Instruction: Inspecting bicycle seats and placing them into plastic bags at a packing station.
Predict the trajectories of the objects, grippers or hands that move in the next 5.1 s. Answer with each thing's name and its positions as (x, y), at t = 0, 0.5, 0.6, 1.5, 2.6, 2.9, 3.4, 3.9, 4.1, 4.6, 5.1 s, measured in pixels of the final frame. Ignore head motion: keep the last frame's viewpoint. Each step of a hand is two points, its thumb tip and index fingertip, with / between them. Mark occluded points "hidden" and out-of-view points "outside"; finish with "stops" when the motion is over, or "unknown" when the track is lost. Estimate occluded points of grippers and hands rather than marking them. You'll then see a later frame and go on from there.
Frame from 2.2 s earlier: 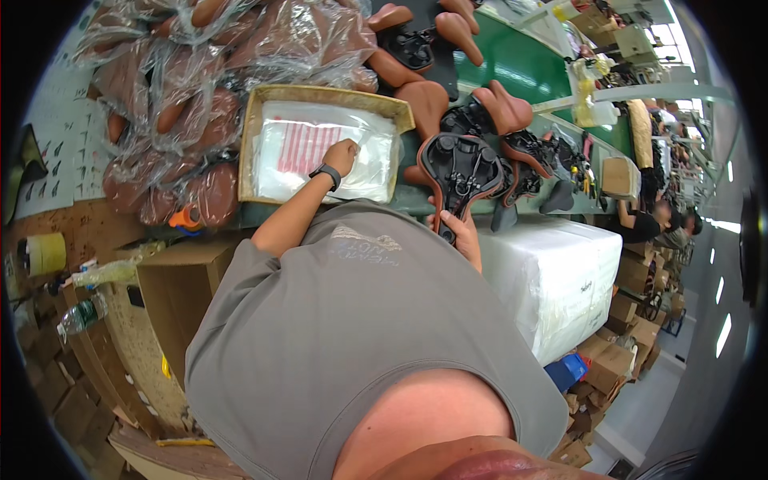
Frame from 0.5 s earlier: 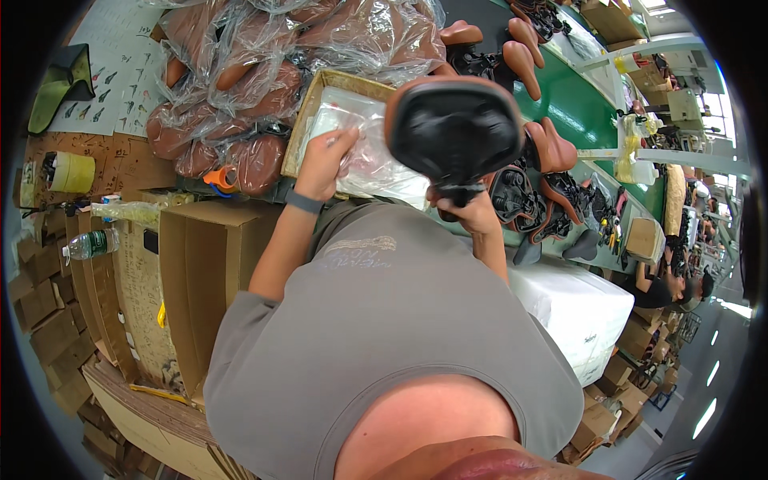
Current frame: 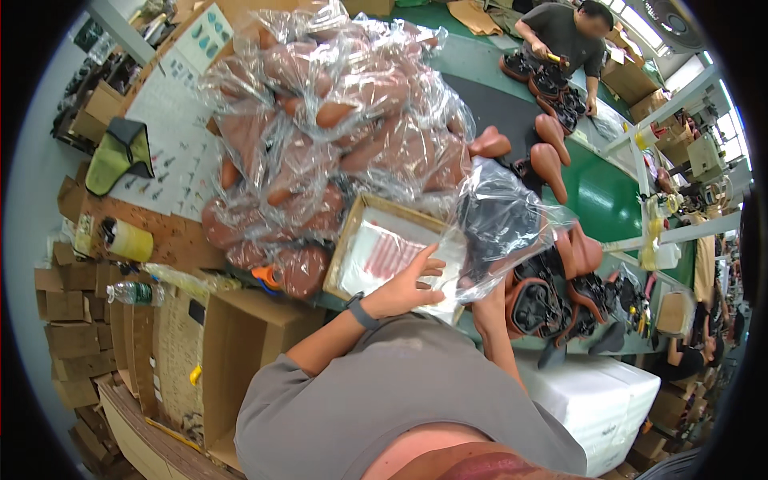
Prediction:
brown bicycle seat: (502, 218) (304, 30) (303, 22) (365, 51) hidden hidden hidden hidden hidden hidden hidden
brown bicycle seat: (502, 242) (502, 242) (502, 242) (540, 254) (504, 289) (498, 288) (505, 290) (545, 317) (552, 352) (503, 310) (455, 277)
clear plastic bag with red print: (506, 222) (298, 31) (295, 22) (359, 50) hidden hidden hidden hidden hidden hidden hidden
clear plastic bag with red print: (394, 259) (394, 259) (394, 259) (394, 259) (394, 259) (394, 259) (394, 259) (394, 259) (404, 268) (405, 269) (399, 275)
left hand: (443, 289)/(443, 251) (274, 51)/(278, 53) (257, 58)/(259, 56) (492, 292)/(491, 240) (502, 284)/(497, 235) (497, 276)/(491, 230) (502, 303)/(500, 237) (455, 276)/(449, 272) (447, 285)/(441, 283) (420, 263)/(413, 270) (376, 266)/(367, 250)
right hand: (460, 283)/(477, 255) (502, 256)/(519, 240) (493, 274)/(519, 259) (526, 296)/(565, 281) (492, 346)/(547, 331) (493, 345)/(547, 328) (490, 342)/(536, 325) (532, 381)/(566, 354) (530, 404)/(524, 366) (485, 341)/(491, 327) (453, 319)/(454, 297)

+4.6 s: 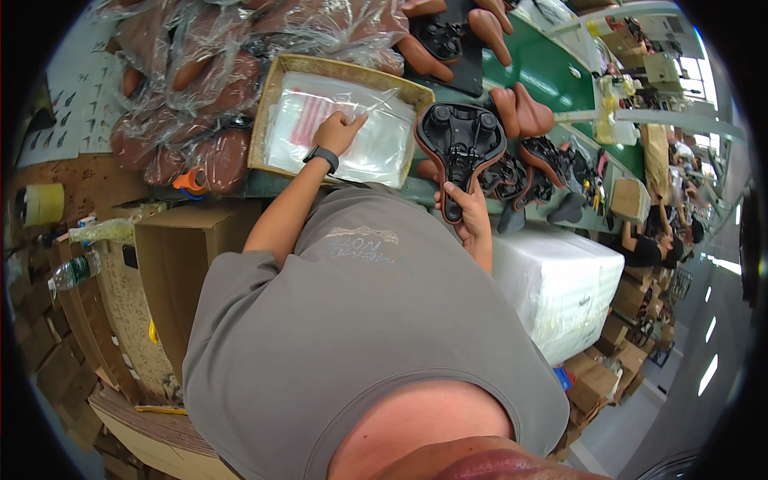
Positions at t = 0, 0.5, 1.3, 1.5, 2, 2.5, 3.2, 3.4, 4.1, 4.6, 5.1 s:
brown bicycle seat: (461, 144) (397, 104) (412, 112) (370, 108) (430, 98) (410, 93) hidden outside hidden hidden hidden
brown bicycle seat: (422, 58) (422, 58) (422, 58) (422, 58) (422, 58) (422, 58) (422, 58) (422, 58) (437, 74) (505, 94) (458, 112)
clear plastic bag with red print: (336, 127) (329, 131) (330, 132) (320, 137) (339, 141) (407, 86) hidden outside hidden hidden hidden
left hand: (352, 117)/(346, 128) (301, 126)/(289, 112) (301, 122)/(296, 123) (347, 135)/(349, 130) (271, 117)/(282, 113) (426, 150)/(421, 150) outside outside (418, 102)/(414, 89) (489, 130)/(488, 32) (439, 69)/(436, 47)
right hand: (446, 183)/(448, 169) (404, 156)/(399, 134) (413, 163)/(408, 141) (391, 159)/(378, 136) (437, 154)/(419, 128) (418, 155)/(437, 115) (447, 111)/(454, 95) (450, 105)/(463, 89) (440, 112)/(458, 99) (475, 153)/(514, 131) (461, 183)/(501, 150)

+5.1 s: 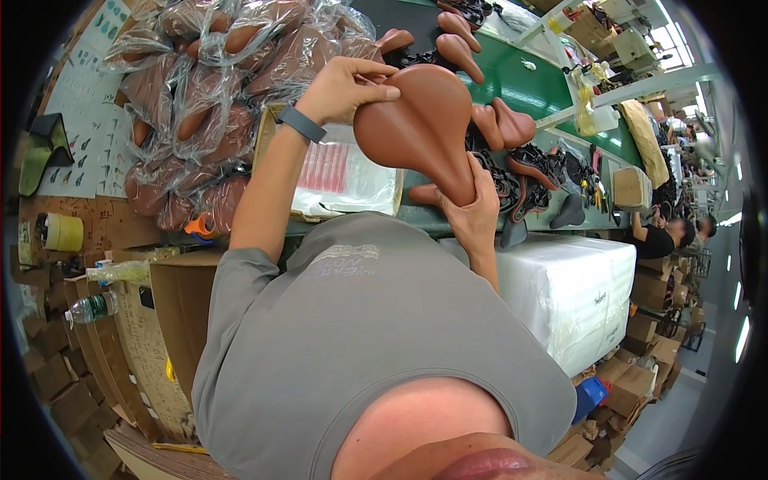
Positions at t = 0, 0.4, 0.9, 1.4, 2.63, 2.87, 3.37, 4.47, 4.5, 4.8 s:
brown bicycle seat: (418, 124) (427, 119) (474, 123) (476, 145) (374, 122) (397, 109) (378, 113) outside outside outside
clear plastic bag with red print: (338, 172) (338, 172) (338, 172) (330, 170) (314, 159) (328, 147) (330, 144) outside outside outside
left hand: (396, 90)/(394, 74) (421, 123)/(398, 63) (379, 126)/(372, 131) (383, 179)/(375, 180) (338, 170)/(349, 170) (334, 153)/(344, 152) (354, 165)/(358, 161) outside outside outside
right hand: (437, 191)/(467, 153) (433, 190)/(465, 151) (484, 202)/(471, 177) (458, 211)/(460, 180) (368, 160)/(369, 156) (388, 153)/(385, 147) (389, 156)/(384, 149) (425, 69)/(436, 47) (435, 68)/(445, 51) (463, 71)/(474, 52)

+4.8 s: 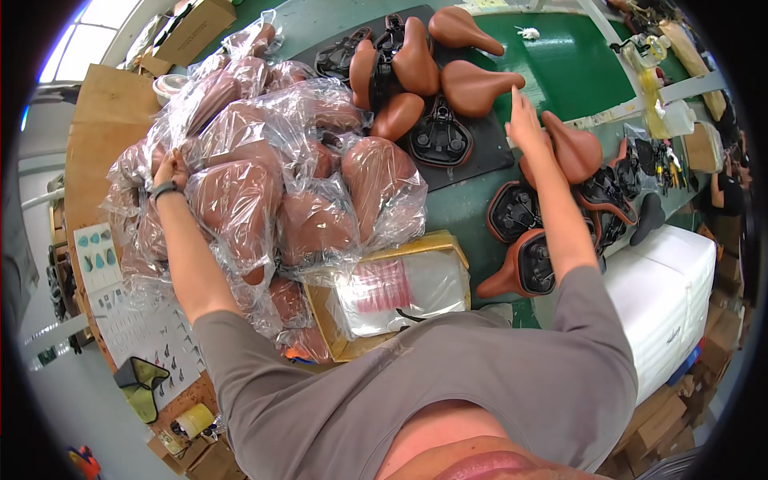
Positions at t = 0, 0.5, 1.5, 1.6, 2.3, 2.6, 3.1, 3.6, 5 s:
brown bicycle seat: (475, 88) (513, 95) (476, 356) (452, 352) (497, 364) (490, 358) (403, 336) (441, 364) (161, 167)
brown bicycle seat: (439, 137) (439, 137) (439, 137) (439, 137) (439, 137) (439, 137) (439, 137) (439, 137) (489, 173)
clear plastic bag with red print: (394, 286) (394, 286) (396, 295) (392, 301) (406, 281) (399, 291) (376, 373) (376, 394) (158, 176)
left hand: (177, 147)/(176, 142) (414, 277)/(414, 272) (421, 293)/(423, 289) (413, 302)/(417, 299) (444, 288)/(441, 280) (424, 294)/(418, 284) (416, 348)/(409, 349) (369, 328)/(376, 324) (350, 288)/(348, 283)
right hand: (513, 116)/(517, 84) (515, 124)/(527, 120) (495, 356)/(494, 325) (480, 356)/(475, 325) (510, 352)/(508, 328) (505, 351)/(504, 325) (437, 353)/(428, 333) (476, 369)/(473, 330) (515, 168)/(497, 177)

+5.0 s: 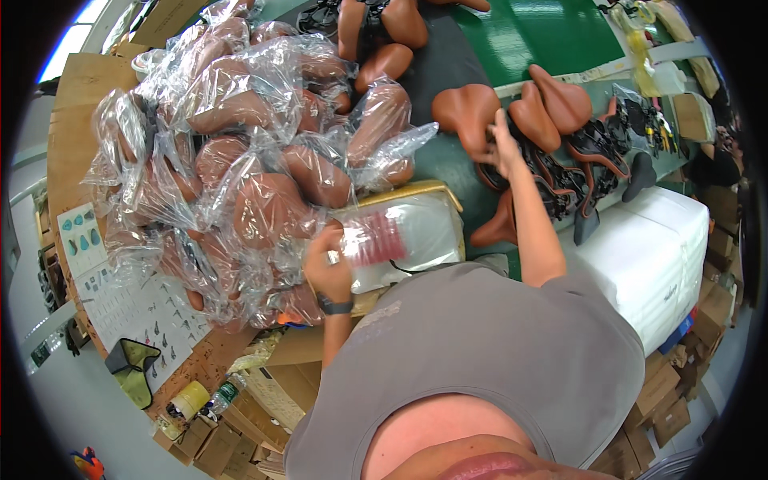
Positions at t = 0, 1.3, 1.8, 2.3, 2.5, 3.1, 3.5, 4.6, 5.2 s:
brown bicycle seat: (468, 116) (508, 213) (544, 241) (474, 260) (455, 258) (432, 264) (452, 262) (536, 252) (398, 239)
clear plastic bag with red print: (390, 239) (390, 239) (390, 239) (390, 239) (390, 239) (390, 239) (390, 239) (385, 239) (363, 291)
left hand: (334, 239)/(332, 233) (490, 226)/(484, 192) (445, 286)/(457, 241) (457, 325)/(437, 279) (441, 318)/(416, 277) (397, 307)/(394, 270) (433, 325)/(413, 284) (419, 228)/(419, 227) (408, 295)/(410, 288)
right hand: (495, 110)/(476, 122) (504, 300)/(550, 273) (520, 336)/(575, 312) (487, 308)/(479, 299) (473, 306)/(466, 299) (478, 359)/(472, 315) (485, 327)/(476, 309) (522, 312)/(522, 296) (429, 311)/(418, 290)

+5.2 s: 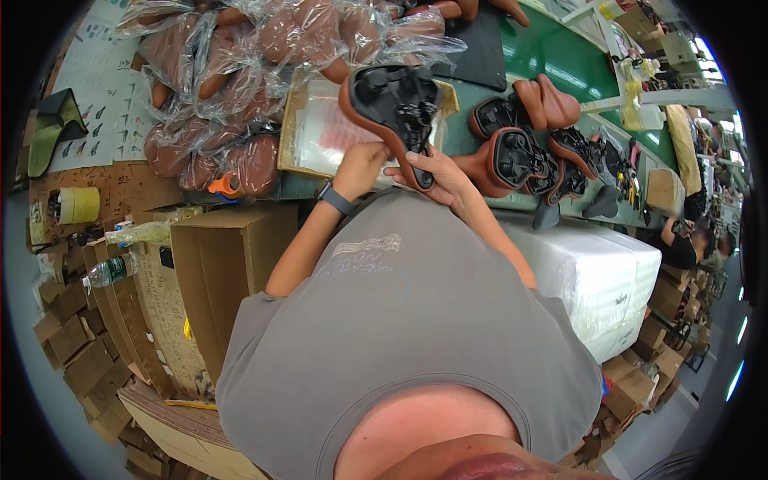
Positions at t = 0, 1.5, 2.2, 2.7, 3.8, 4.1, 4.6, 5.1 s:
brown bicycle seat: (391, 110) outside outside outside hidden hidden hidden hidden
brown bicycle seat: (467, 2) (467, 2) (506, 30) (438, 140) (513, 150) (506, 154) (382, 108) (392, 94)
clear plastic bag with red print: (342, 130) outside outside outside hidden hidden hidden hidden
clear plastic bag with red print: hidden (355, 135) (355, 135) (355, 135) (359, 137) (366, 130) (332, 131) (336, 125)
left hand: (388, 149)/(389, 149) outside (439, 65)/(440, 67) (413, 83)/(416, 90) (412, 144)/(409, 144) (397, 126)/(397, 133) (375, 143)/(378, 146) (364, 135)/(367, 133)
right hand: (414, 153)/(404, 140) (465, 15)/(488, 20) (505, 30)/(528, 32) (467, 171)/(457, 140) (511, 193)/(492, 170) (482, 186)/(491, 176) (391, 143)/(389, 132) (414, 140)/(392, 133)

